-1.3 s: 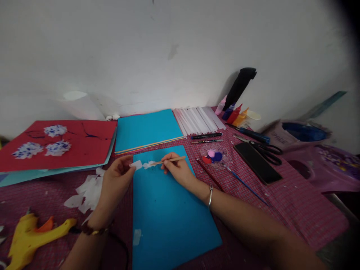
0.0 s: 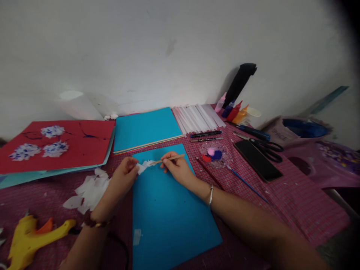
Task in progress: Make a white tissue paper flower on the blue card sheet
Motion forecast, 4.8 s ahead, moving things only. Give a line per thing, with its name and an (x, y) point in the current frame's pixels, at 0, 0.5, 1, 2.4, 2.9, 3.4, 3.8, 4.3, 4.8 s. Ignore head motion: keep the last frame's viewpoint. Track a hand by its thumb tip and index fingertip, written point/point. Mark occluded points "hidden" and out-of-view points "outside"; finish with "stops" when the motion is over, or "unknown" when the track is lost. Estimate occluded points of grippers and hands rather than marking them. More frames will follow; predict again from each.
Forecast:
white tissue paper piece: (141, 169) (137, 169) (135, 167) (149, 167) stops
left hand: (142, 165)/(138, 164) (142, 166)/(137, 166) (138, 165)/(134, 163) (150, 165)/(149, 168) (150, 165)/(147, 165) (149, 165)/(148, 166) (150, 163)/(149, 166) (142, 157)/(141, 159) (143, 163)/(142, 164)
right hand: (164, 160)/(162, 160) (163, 160)/(162, 161) (163, 160)/(162, 161) (163, 158)/(163, 159) (163, 158)/(163, 159) (163, 161)/(161, 165) (159, 162)/(160, 171) (160, 161)/(160, 167) (165, 157)/(165, 161)

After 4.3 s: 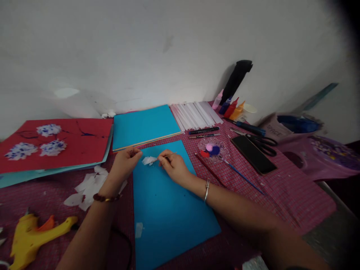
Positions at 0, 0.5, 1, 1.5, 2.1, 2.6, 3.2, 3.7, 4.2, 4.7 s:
wooden craft stick: (163, 158) (166, 157) (172, 156) (169, 155) (169, 155) (167, 154) (167, 154) (167, 155) (169, 156) (164, 160)
left hand: (142, 153)/(140, 155) (142, 159)/(142, 160) (146, 168)/(146, 169) (146, 162)/(139, 173) (148, 163)/(139, 179) (153, 166)/(149, 170) (149, 166)/(151, 157) (148, 164)/(147, 168) (148, 166)/(146, 163) (147, 161)/(146, 160)
right hand: (160, 157)/(160, 163) (165, 153)/(164, 157) (170, 151)/(169, 157) (168, 151)/(168, 156) (164, 154)/(164, 158) (161, 155)/(161, 158) (161, 155)/(159, 158) (161, 155)/(160, 157) (163, 156)/(162, 160) (157, 162)/(154, 164)

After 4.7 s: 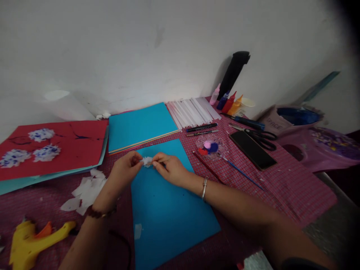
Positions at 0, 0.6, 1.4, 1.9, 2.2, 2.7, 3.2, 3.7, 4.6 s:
wooden craft stick: (161, 160) (165, 154) (164, 153) (165, 154) (163, 153) (162, 153) (163, 152) (159, 156) (163, 152)
left hand: (143, 162)/(142, 161) (135, 165)/(141, 159) (136, 165)/(140, 166) (137, 165)/(146, 163) (136, 165)/(144, 164) (136, 165)/(147, 162) (137, 165)/(147, 161) (93, 173)/(96, 173) (85, 190)/(84, 193)
right hand: (153, 163)/(150, 165) (161, 153)/(160, 157) (159, 151)/(159, 156) (161, 150)/(162, 154) (160, 151)/(160, 155) (160, 150)/(161, 153) (157, 152)/(158, 155) (158, 151)/(158, 154) (162, 148)/(161, 152)

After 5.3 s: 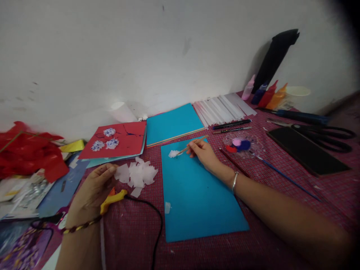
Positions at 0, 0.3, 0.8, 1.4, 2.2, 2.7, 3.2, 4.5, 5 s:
wooden craft stick: (190, 147) (190, 146) (189, 146) (188, 146) (190, 148) (184, 154) (194, 145) (189, 147) (189, 150)
white tissue paper piece: (121, 173) (153, 168) (168, 155) (176, 155) (177, 152) (174, 153) hidden hidden hidden
left hand: (119, 169)/(113, 173) (153, 165)/(149, 162) (170, 153)/(168, 153) (175, 156)/(174, 154) (175, 155)/(174, 154) (160, 144)/(158, 144) (150, 159)/(145, 162) (172, 156)/(173, 155) (173, 156)/(173, 153)
right hand: (189, 142)/(188, 147) (189, 141)/(188, 146) (186, 144)/(187, 148) (186, 143)/(186, 146) (185, 148)/(185, 154) (180, 155)/(179, 157) (192, 141)/(191, 146) (186, 145)/(184, 148) (184, 149)/(183, 157)

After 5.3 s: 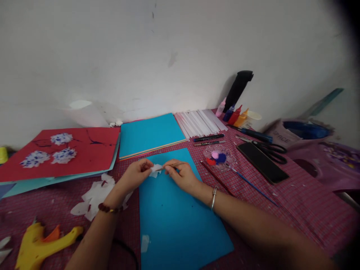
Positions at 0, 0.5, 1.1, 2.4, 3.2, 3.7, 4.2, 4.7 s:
wooden craft stick: (171, 167) (173, 167) (169, 171) (177, 161) (173, 164) (173, 160) (172, 160) (177, 161)
white tissue paper piece: hidden hidden hidden (104, 167) (137, 159) (148, 179) (151, 177) (154, 171)
left hand: (153, 170)/(153, 168) (153, 169)/(153, 168) (151, 164)/(150, 166) (103, 171)/(95, 174) (140, 158)/(138, 161) (150, 179)/(151, 181) (151, 177)/(152, 178) (152, 173)/(148, 172)
right hand: (167, 167)/(165, 175) (168, 169)/(163, 173) (162, 173)/(158, 174) (173, 159)/(171, 164) (169, 163)/(166, 168) (170, 157)/(167, 160) (170, 158)/(167, 161) (174, 158)/(170, 161)

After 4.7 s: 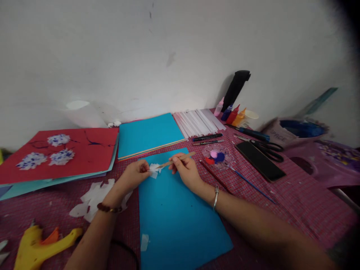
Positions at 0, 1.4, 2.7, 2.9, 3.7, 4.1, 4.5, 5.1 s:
wooden craft stick: (176, 160) (179, 158) (174, 160) (172, 160) (174, 160) (169, 162) stops
left hand: (151, 173)/(148, 172) (150, 174)/(151, 170) (150, 173)/(156, 168) (149, 172)/(155, 166) (151, 170)/(154, 172) (145, 166)/(146, 161) (104, 179)/(105, 181) (109, 177)/(104, 182)
right hand: (173, 157)/(169, 161) (176, 154)/(175, 159) (170, 157)/(169, 161) (168, 158)/(167, 162) (170, 156)/(170, 160) (166, 160)/(163, 163) stops

